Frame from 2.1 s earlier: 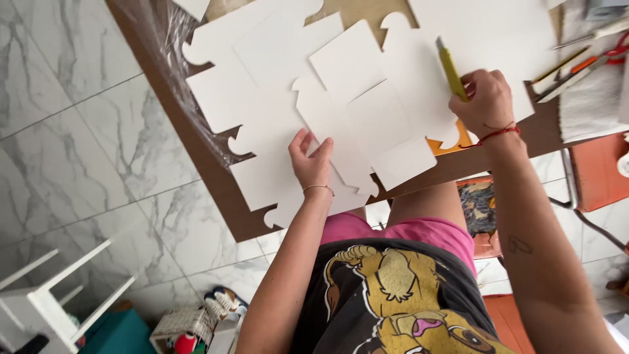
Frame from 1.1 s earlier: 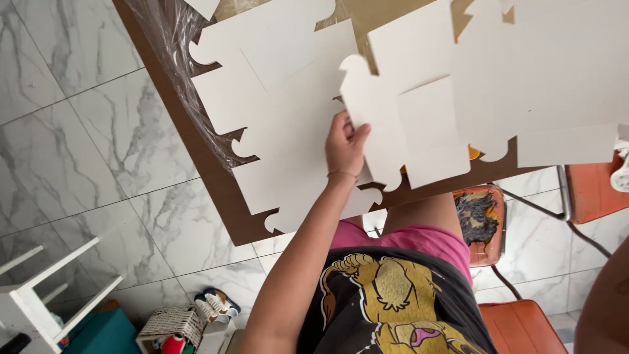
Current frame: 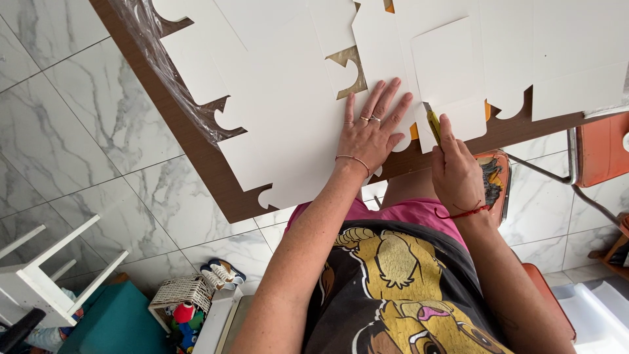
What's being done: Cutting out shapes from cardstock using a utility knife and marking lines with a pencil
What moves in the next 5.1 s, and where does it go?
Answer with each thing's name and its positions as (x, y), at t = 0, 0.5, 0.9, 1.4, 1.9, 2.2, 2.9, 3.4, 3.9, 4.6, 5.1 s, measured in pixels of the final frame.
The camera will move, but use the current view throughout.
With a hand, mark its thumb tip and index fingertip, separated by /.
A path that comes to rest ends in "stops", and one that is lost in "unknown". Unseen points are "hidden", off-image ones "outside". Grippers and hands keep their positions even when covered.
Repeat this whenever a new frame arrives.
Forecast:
yellow utility knife: (434, 126) (433, 126) (433, 125) (433, 126) (432, 128) (431, 129) (432, 130) (444, 134) (497, 64) (493, 61) (477, 84)
white cardstock rectangle: (444, 61) (444, 61) (444, 61) (444, 61) (444, 61) (444, 61) (444, 61) (444, 61) (448, 65) (448, 61) (433, 76)
left hand: (404, 133)/(411, 96) (404, 132)/(411, 96) (403, 134)/(411, 97) (404, 134)/(411, 97) (405, 132)/(411, 96) (403, 131)/(411, 95) (403, 131)/(411, 94) (403, 132)/(411, 95) (404, 133)/(412, 95) (403, 130)/(413, 89) (403, 84)/(398, 20)
right hand: (435, 151)/(440, 119) (434, 151)/(439, 120) (434, 151)/(438, 119) (435, 151)/(439, 120) (435, 156)/(438, 123) (436, 159)/(437, 127) (436, 159)/(438, 127) (438, 159)/(443, 128) (464, 78)/(480, 81) (463, 74)/(480, 90) (447, 94)/(457, 95)

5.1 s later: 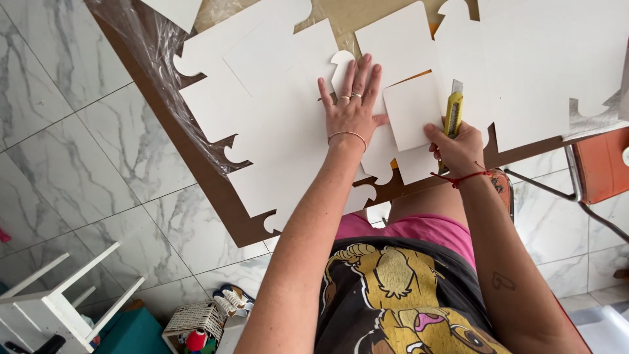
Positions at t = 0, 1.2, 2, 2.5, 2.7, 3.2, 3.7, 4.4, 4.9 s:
yellow utility knife: (453, 116) (414, 87) (406, 86) (403, 86) (401, 87) (403, 85) (474, 86) outside outside
white cardstock box blank with window: (477, 88) (489, 77) stops
white cardstock rectangle: (414, 111) (412, 115) (412, 115) (412, 115) (412, 115) (412, 115) (412, 115) outside hidden
right hand: (427, 126)/(437, 126) (426, 81)/(415, 83) (427, 80)/(412, 79) (426, 79)/(409, 78) (429, 79)/(408, 79) (438, 77)/(409, 77) (451, 99)/(455, 93) outside outside

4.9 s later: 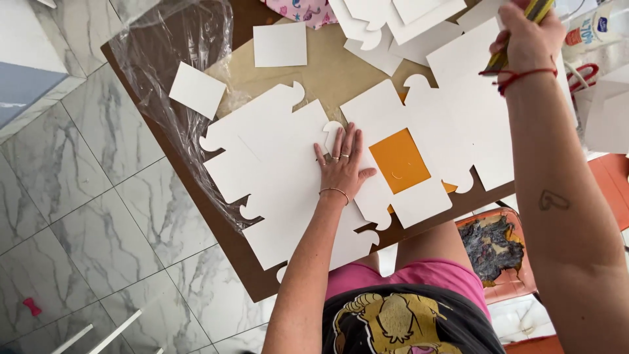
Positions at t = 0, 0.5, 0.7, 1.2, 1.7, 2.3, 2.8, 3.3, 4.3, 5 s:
yellow utility knife: (526, 25) (515, 33) (510, 37) (466, 43) (578, 67) (620, 177) (628, 185) (514, 170) (331, 146) (302, 96)
white cardstock box blank with window: (460, 133) (460, 133) (460, 133) (460, 133) (456, 136) (464, 144) (474, 126) outside hidden hidden
white cardstock rectangle: hidden hidden hidden (292, 101) (292, 101) (292, 101) (292, 101) (292, 101) (292, 101) (281, 121)
white cardstock rectangle: (269, 133) (269, 133) (269, 133) (269, 133) (269, 133) (269, 133) (269, 133) (269, 133) (269, 133) (261, 145)
left hand: (374, 170)/(359, 133) (376, 170)/(360, 133) (375, 170)/(359, 132) (346, 204)/(340, 191) (353, 196)/(345, 186) (339, 198)/(335, 196) (321, 165)/(320, 165) (310, 2)/(306, 6) (263, 245)/(243, 243) (242, 154)/(242, 150)

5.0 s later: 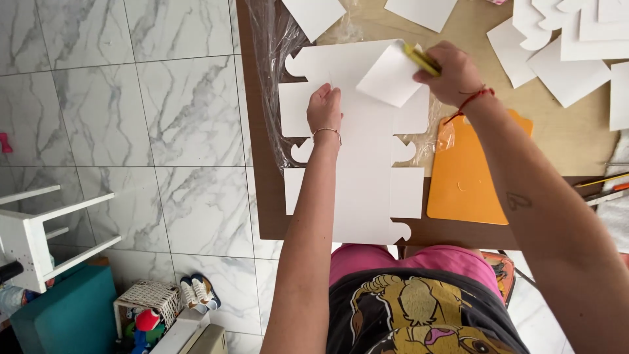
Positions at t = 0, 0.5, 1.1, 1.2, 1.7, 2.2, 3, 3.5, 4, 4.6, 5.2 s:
yellow utility knife: (423, 61) (383, 47) (401, 26) (405, 35) (428, 83) (456, 116) outside outside (623, 166) stops
yellow and black pencil: (602, 181) (602, 181) (602, 181) (602, 181) (602, 181) (602, 181) (602, 181) (602, 181) (602, 181) (601, 211) (539, 181)
white cardstock rectangle: (391, 76) (374, 85) (384, 59) (399, 19) (429, 3) (429, 3) (429, 3) (429, 3) hidden hidden hidden
white cardstock rectangle: (349, 90) (368, 90) (381, 65) (400, 24) (421, 4) (421, 4) (421, 4) (421, 4) hidden hidden hidden
white rectangular card template: (313, 12) (313, 12) (313, 12) (313, 12) (313, 12) (313, 12) (313, 12) (313, 12) (313, 12) (397, 75) (484, 160)
white tabbed cardstock box blank: (354, 144) (354, 144) (354, 144) (354, 144) (351, 140) (359, 141) (493, 202) (514, 196) (509, 187) stops
left hand: (336, 90)/(329, 86) (361, 97)/(347, 83) (354, 100)/(343, 80) (327, 118)/(316, 98) (304, 132)/(276, 118) (293, 125)/(281, 120) (416, 171)/(414, 165) (413, 175)/(406, 163) (350, 74)/(346, 56) (369, 104)/(374, 97) (432, 172)/(433, 166)
right hand: (416, 76)/(428, 73) (388, 91)/(393, 52) (402, 64)/(416, 44) (421, 19)/(449, 2) (423, 102)/(427, 90) (436, 114)/(450, 101) (582, 185)/(590, 180) (575, 193)/(595, 185) (581, 154)/(580, 162) (594, 184)/(563, 195) (510, 168)/(516, 169)

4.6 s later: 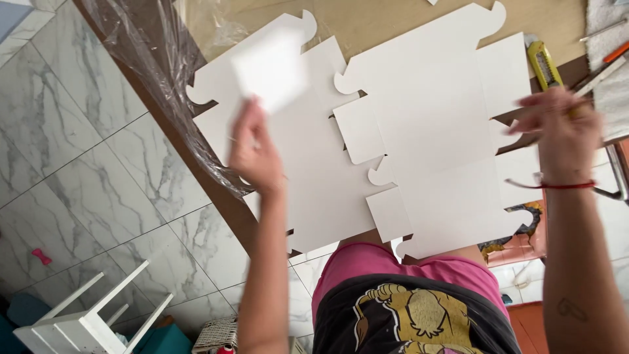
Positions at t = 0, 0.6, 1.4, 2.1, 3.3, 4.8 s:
yellow and black pencil: (578, 108) (498, 100) (491, 101) (489, 102) (535, 83) (479, 86)
white rectangular card template: (270, 69) (422, 106) (419, 108) (419, 110) (418, 105) (415, 105)
left hand: (256, 115)/(255, 106) (372, 144)/(371, 138) (432, 198)/(449, 198) (410, 173)/(431, 171) (442, 146)/(439, 114) (442, 146)/(437, 114)
right hand: (552, 83)/(524, 110) (457, 102)/(463, 100) (453, 102)/(457, 99) (453, 104)/(456, 101) (540, 57)/(512, 84) (472, 84)/(470, 79)

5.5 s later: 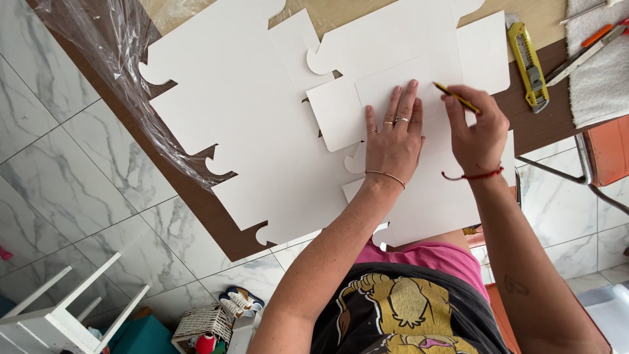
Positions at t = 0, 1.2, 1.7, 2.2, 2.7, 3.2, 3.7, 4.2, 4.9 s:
yellow utility knife: (528, 65) (528, 65) (528, 65) (528, 65) (528, 65) (528, 65) (556, 57) (562, 69) (552, 64)
yellow and black pencil: (458, 98) (423, 124) (468, 103) (367, 111) (358, 61) (587, 31) stops
white rectangular card template: (395, 90) (395, 90) (395, 90) (395, 90) (395, 90) (390, 78) (236, 95) (214, 102) (214, 102)
white tabbed cardstock box blank: (428, 128) (428, 128) (428, 128) (428, 128) (428, 128) (428, 128) (428, 128) (418, 120) (440, 118)
left hand: (418, 139)/(416, 100) (382, 116)/(408, 96) (398, 110)/(407, 107) (402, 132)/(407, 106) (398, 128)/(410, 108) (371, 111)/(365, 65) (233, 117)/(194, 88) (327, 139)/(322, 127) (374, 148)/(377, 172)
right hand: (450, 93)/(450, 88) (414, 119)/(414, 116) (462, 95)/(460, 99) (371, 114)/(370, 115) (357, 67)/(360, 66) (570, 36)/(571, 48) (511, 90)/(536, 56) (512, 79)/(527, 71) (507, 78)/(522, 80)

